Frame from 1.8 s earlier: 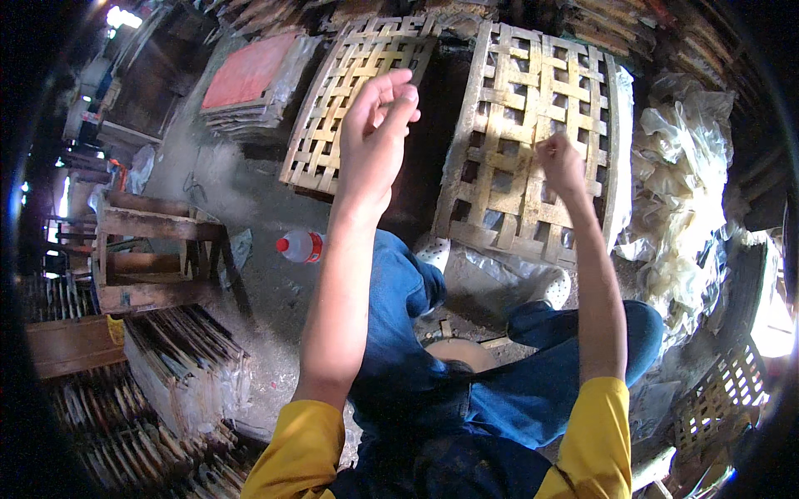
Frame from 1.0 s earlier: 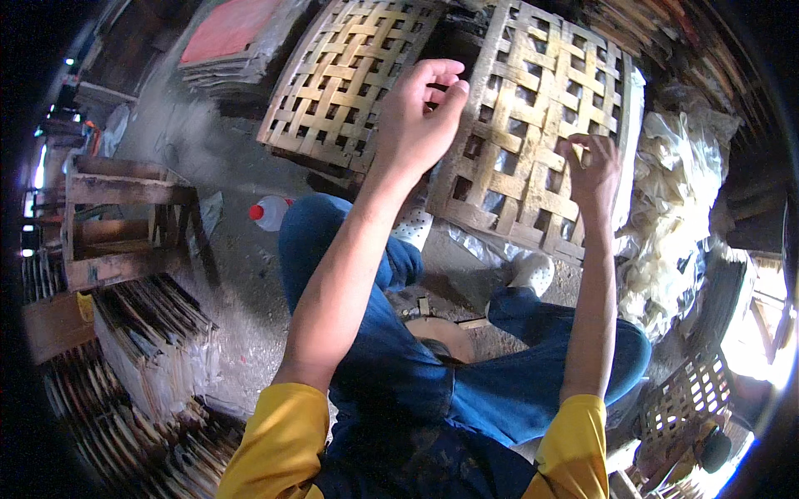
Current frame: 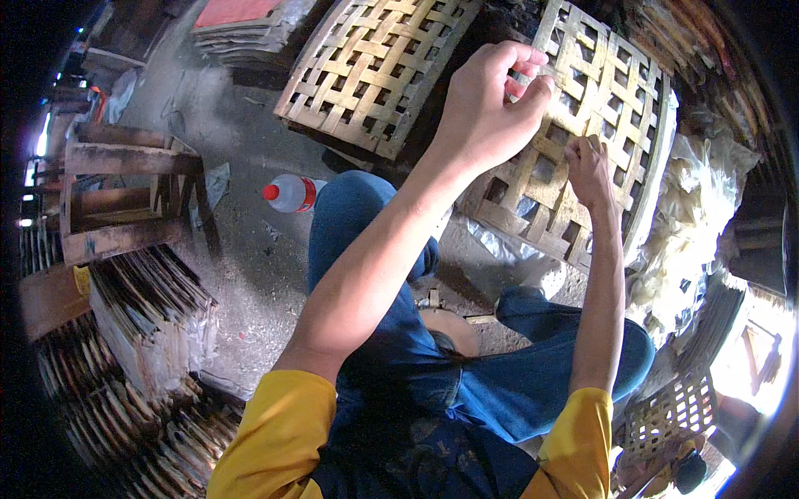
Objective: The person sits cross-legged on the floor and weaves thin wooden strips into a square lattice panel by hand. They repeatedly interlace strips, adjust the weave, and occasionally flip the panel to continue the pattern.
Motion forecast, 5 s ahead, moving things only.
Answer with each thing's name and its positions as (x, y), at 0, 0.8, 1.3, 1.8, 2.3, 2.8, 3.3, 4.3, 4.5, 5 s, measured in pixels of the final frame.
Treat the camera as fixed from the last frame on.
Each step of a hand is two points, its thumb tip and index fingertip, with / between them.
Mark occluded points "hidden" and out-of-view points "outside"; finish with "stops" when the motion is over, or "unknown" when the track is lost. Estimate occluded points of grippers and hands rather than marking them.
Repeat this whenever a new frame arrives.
left hand: (546, 83)/(540, 61) (494, 152)/(476, 120) (490, 146)/(474, 134) (471, 118)/(460, 129) (484, 144)/(487, 133) (488, 147)/(489, 141) (489, 147)/(487, 144) (436, 110)/(430, 92) (466, 115)/(466, 95) (498, 128)/(497, 124)
right hand: (569, 151)/(573, 147) (696, 254)/(698, 249) (672, 236)/(675, 224) (656, 219)/(662, 210) (649, 227)/(656, 212) (644, 232)/(651, 218) (644, 232)/(652, 216) (643, 232)/(651, 216) (643, 232)/(653, 216) (644, 239)/(652, 224)

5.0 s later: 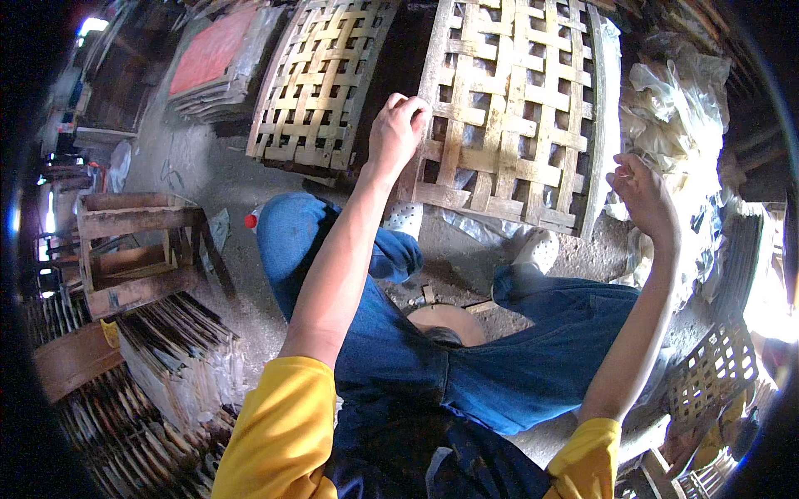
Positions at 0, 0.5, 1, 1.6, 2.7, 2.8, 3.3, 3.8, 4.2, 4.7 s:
left hand: (425, 113)/(423, 110) (425, 114)/(424, 109) (421, 110)/(417, 108) (456, 106)/(448, 95) (501, 124)/(487, 124) (501, 124)/(487, 124) (485, 109)/(477, 108) (390, 97)/(376, 102) (441, 110)/(435, 90) (494, 131)/(489, 123)

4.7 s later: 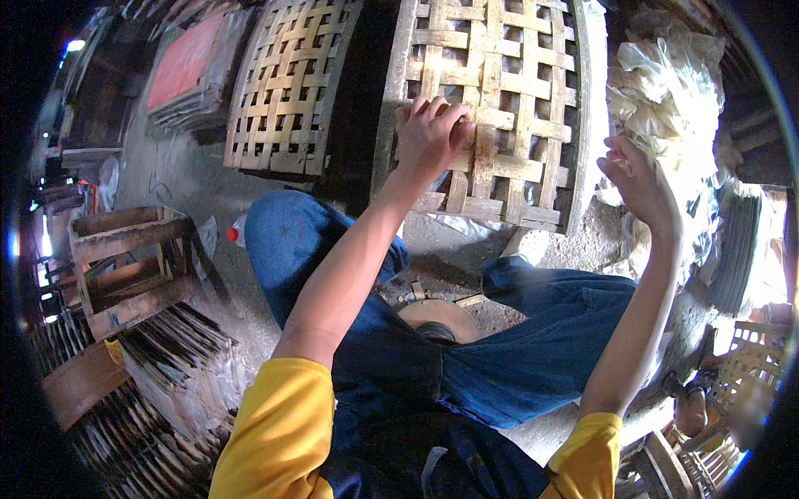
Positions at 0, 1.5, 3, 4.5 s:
left hand: (469, 124)/(463, 116) (409, 105)/(398, 86) (456, 118)/(451, 113) (505, 132)/(505, 120)

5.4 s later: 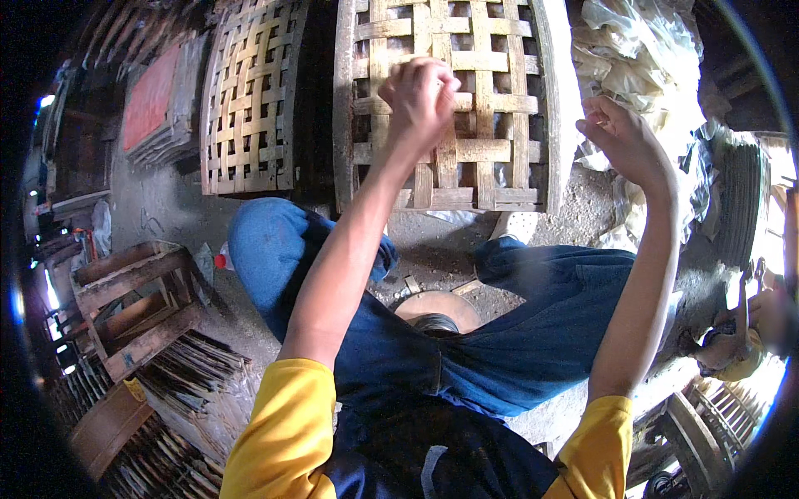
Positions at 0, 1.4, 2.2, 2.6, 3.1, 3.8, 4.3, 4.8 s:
woven bamboo lattice panel: (444, 77) (451, 63) (450, 56) (455, 59) (455, 57) (462, 58) (444, 61) (449, 65)
left hand: (457, 81)/(448, 81) (356, 105)/(323, 81) (361, 105)/(342, 94) (365, 114)/(344, 97) (362, 113)/(342, 98) (343, 63)/(356, 69) (338, 72)/(340, 82) (315, 30)/(339, 34)
right hand: (583, 122)/(587, 103) (533, 113)/(553, 110) (542, 109)/(559, 102) (543, 123)/(558, 110) (539, 121)/(557, 116) (572, 98)/(555, 88) (547, 96)/(525, 94) (590, 65)/(579, 64)

